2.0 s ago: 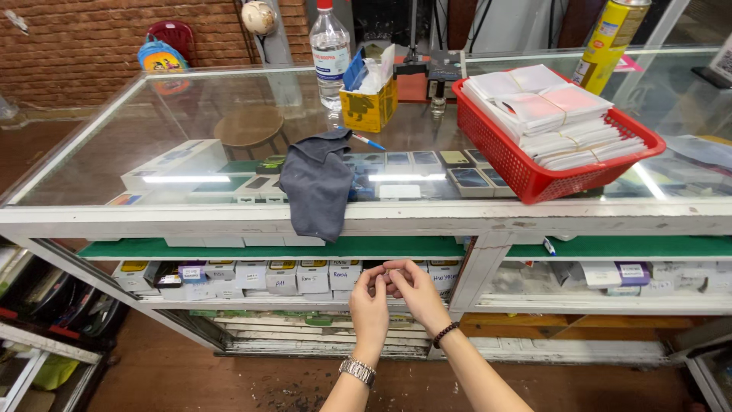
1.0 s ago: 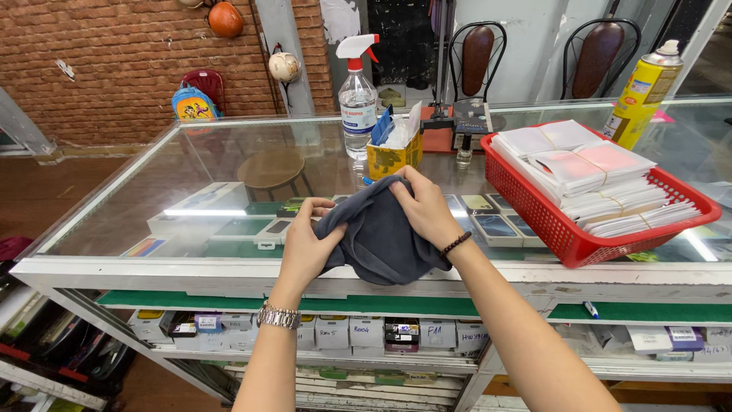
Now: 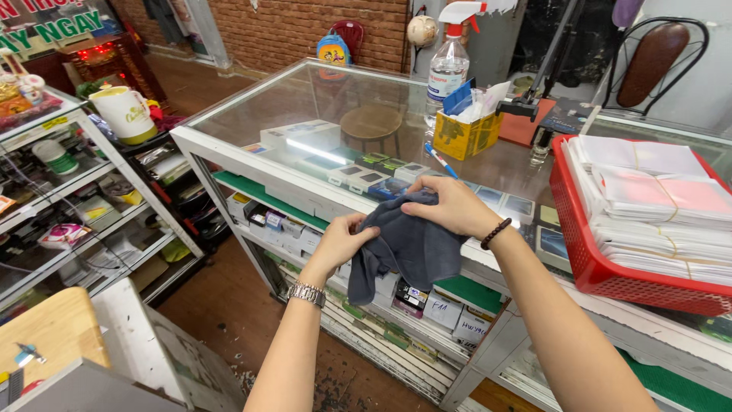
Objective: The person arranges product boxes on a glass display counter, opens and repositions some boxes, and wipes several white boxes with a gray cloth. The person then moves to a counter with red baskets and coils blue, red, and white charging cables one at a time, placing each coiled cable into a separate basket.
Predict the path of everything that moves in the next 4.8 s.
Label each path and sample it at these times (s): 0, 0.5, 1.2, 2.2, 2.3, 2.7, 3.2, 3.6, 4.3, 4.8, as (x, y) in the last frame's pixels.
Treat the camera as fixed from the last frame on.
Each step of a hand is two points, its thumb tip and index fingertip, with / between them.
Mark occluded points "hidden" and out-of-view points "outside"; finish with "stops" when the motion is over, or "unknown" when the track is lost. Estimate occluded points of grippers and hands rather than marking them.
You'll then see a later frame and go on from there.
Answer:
gray cloth: (406, 246) (424, 258) (406, 196) (419, 197) (419, 197) (419, 197) (419, 197) hidden hidden hidden
red basket of white packets: (652, 223) (652, 223) (652, 223) (637, 225) (620, 223) (558, 207) (558, 214) hidden hidden hidden
left hand: (373, 231)/(370, 225) (378, 226)/(376, 233) (380, 178)/(384, 171) (565, 224)/(561, 217) (539, 214)/(541, 210) (471, 185)/(471, 182) (348, 253)/(353, 244) (159, 388)/(173, 378) outside outside
right hand: (409, 205)/(415, 195) (448, 212)/(449, 206) (409, 184)/(414, 159) (723, 239)/(721, 242) (699, 249)/(695, 244) (616, 224)/(635, 205) (359, 259)/(353, 239) outside/(141, 402) outside outside

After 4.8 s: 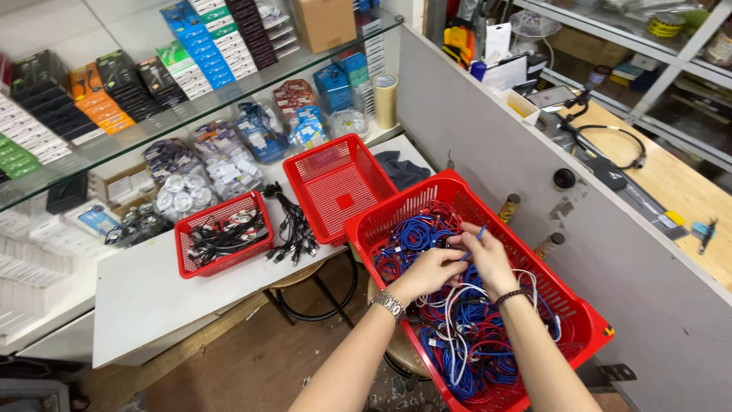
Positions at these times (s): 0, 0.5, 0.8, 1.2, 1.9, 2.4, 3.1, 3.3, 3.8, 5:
small coiled white cable: (437, 282) (437, 282) (437, 282) (454, 269) (412, 244) (415, 249) (403, 237) stops
blue charging cable: hidden hidden hidden hidden (476, 226) (462, 208) (476, 168) (505, 167) (471, 221) (464, 244)
left hand: (468, 264)/(472, 266) (422, 250)/(420, 247) (428, 265)/(426, 262) (434, 257)/(432, 250) (418, 223)/(411, 213) (428, 240)/(414, 232) (425, 150)/(430, 164) (446, 184)/(447, 199) (457, 173)/(466, 175) (437, 177)/(456, 187)
right hand: (465, 233)/(458, 225) (486, 200)/(475, 185) (434, 299)/(460, 266) (461, 268)/(478, 269) (482, 267)/(488, 273) (475, 242)/(482, 238) (537, 193)/(528, 208) (540, 187)/(529, 198) (499, 259)/(486, 273) (507, 288)/(499, 298)

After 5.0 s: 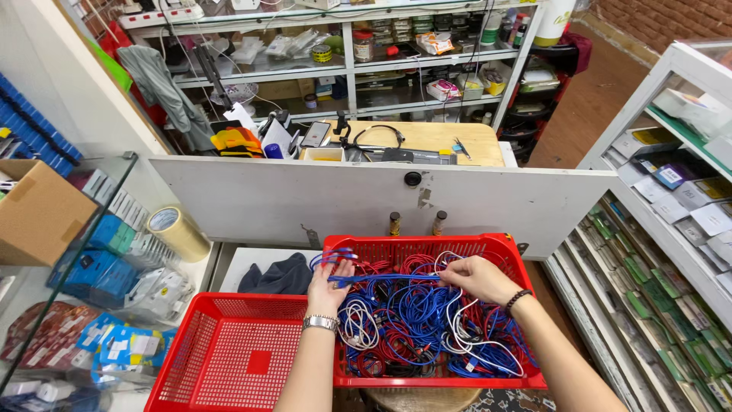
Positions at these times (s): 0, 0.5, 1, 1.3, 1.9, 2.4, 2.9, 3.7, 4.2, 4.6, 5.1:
blue charging cable: (387, 277) (381, 277) (410, 271) (410, 279) (479, 300) (407, 255) (373, 295) (295, 289) (238, 338) (249, 320) (261, 332)
left hand: (313, 252)/(334, 245) (341, 243)/(360, 230) (378, 248)/(407, 269) (361, 223)/(376, 216) (370, 221)/(386, 222) (258, 209)/(272, 208) (321, 195)/(334, 203) (248, 235)/(269, 245) (218, 309)/(233, 322) (224, 318)/(221, 318) (253, 299)/(239, 296)
right hand: (444, 273)/(444, 284) (398, 284)/(400, 276) (427, 277)/(425, 280) (460, 267)/(450, 267) (392, 252)/(395, 252) (495, 272)/(475, 279) (488, 293)/(483, 300) (314, 309)/(302, 305) (300, 332)/(284, 313) (295, 330)/(299, 319) (285, 299)/(290, 290)

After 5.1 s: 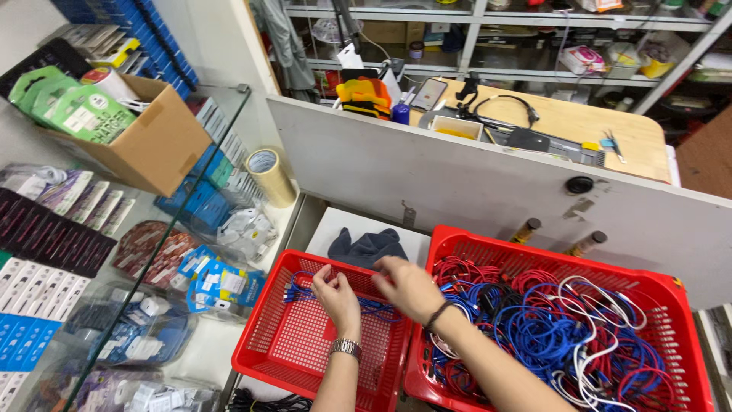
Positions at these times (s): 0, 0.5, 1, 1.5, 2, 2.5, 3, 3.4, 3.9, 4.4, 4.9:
blue charging cable: hidden (525, 309) (593, 242) (573, 258) (558, 265) (623, 299) (530, 286) (543, 318) (543, 312) (555, 307) (503, 293)
left hand: (338, 266)/(325, 258) (496, 283)/(483, 256) (498, 198)/(512, 208) (456, 210)/(458, 209) (522, 236)/(592, 268) (442, 190)/(451, 194) (458, 221)/(474, 230) (423, 209)/(440, 216) (299, 228)/(326, 234) (530, 231)/(548, 239) (445, 201)/(460, 220)
right hand: (375, 277)/(380, 268) (505, 291)/(509, 286) (564, 258)/(559, 251) (573, 246)/(562, 264) (538, 241)/(524, 254) (692, 291)/(681, 312) (498, 275)/(493, 288) (529, 319)/(530, 334) (624, 297)/(595, 298) (536, 277)/(536, 278) (468, 299)/(459, 257)

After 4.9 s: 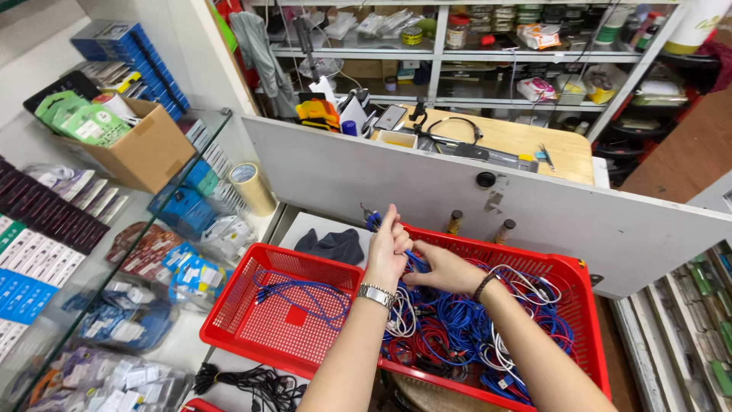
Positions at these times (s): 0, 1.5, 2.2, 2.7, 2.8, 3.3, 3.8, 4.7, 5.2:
blue charging cable: (409, 257) (309, 293) (299, 286) stops
blue charging cable: hidden hidden (464, 283) (447, 242) (449, 241) (470, 223) (515, 161) (496, 249) (500, 259)
left hand: (386, 198)/(398, 213) (293, 301)/(303, 272) (468, 306)/(466, 280) (446, 234)/(455, 233) (440, 228)/(452, 226) (455, 270)/(445, 222) (427, 251)/(425, 257) (394, 200)/(407, 196) (377, 197)/(393, 186)
right hand: (406, 281)/(403, 248) (322, 282)/(336, 274) (469, 277)/(478, 279) (483, 243)/(480, 237) (473, 243)/(466, 251) (488, 227)/(476, 237) (561, 140)/(540, 152) (623, 266)/(610, 278) (652, 301)/(630, 305)

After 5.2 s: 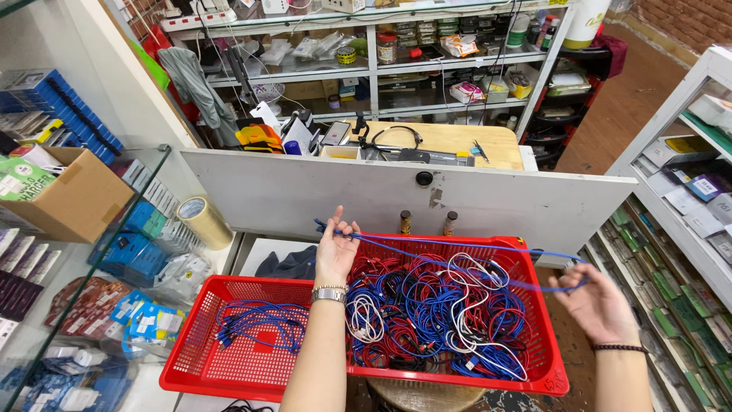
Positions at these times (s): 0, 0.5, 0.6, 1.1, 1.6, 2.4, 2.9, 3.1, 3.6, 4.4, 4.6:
blue charging cable: (452, 250) (453, 254) (449, 255) (449, 259) (433, 305) (450, 251) (376, 264) (300, 288) (264, 308) stops
left hand: (330, 210)/(344, 198) (332, 208)/(346, 198) (317, 208)/(331, 199) (300, 206)/(315, 190) (373, 202)/(394, 206) (441, 200)/(452, 210) (332, 204)/(346, 222) (246, 246)/(268, 257) (235, 296)/(238, 301) (371, 260)/(367, 270) (411, 261)/(408, 249)
right hand: (583, 264)/(567, 270) (581, 254)/(559, 254) (590, 259)/(574, 259) (613, 282)/(606, 281) (546, 220)/(538, 233) (450, 242)/(440, 237) (406, 290)/(391, 293) (346, 304)/(339, 304) (304, 319)/(306, 313) (425, 298)/(427, 290) (425, 273)/(429, 274)

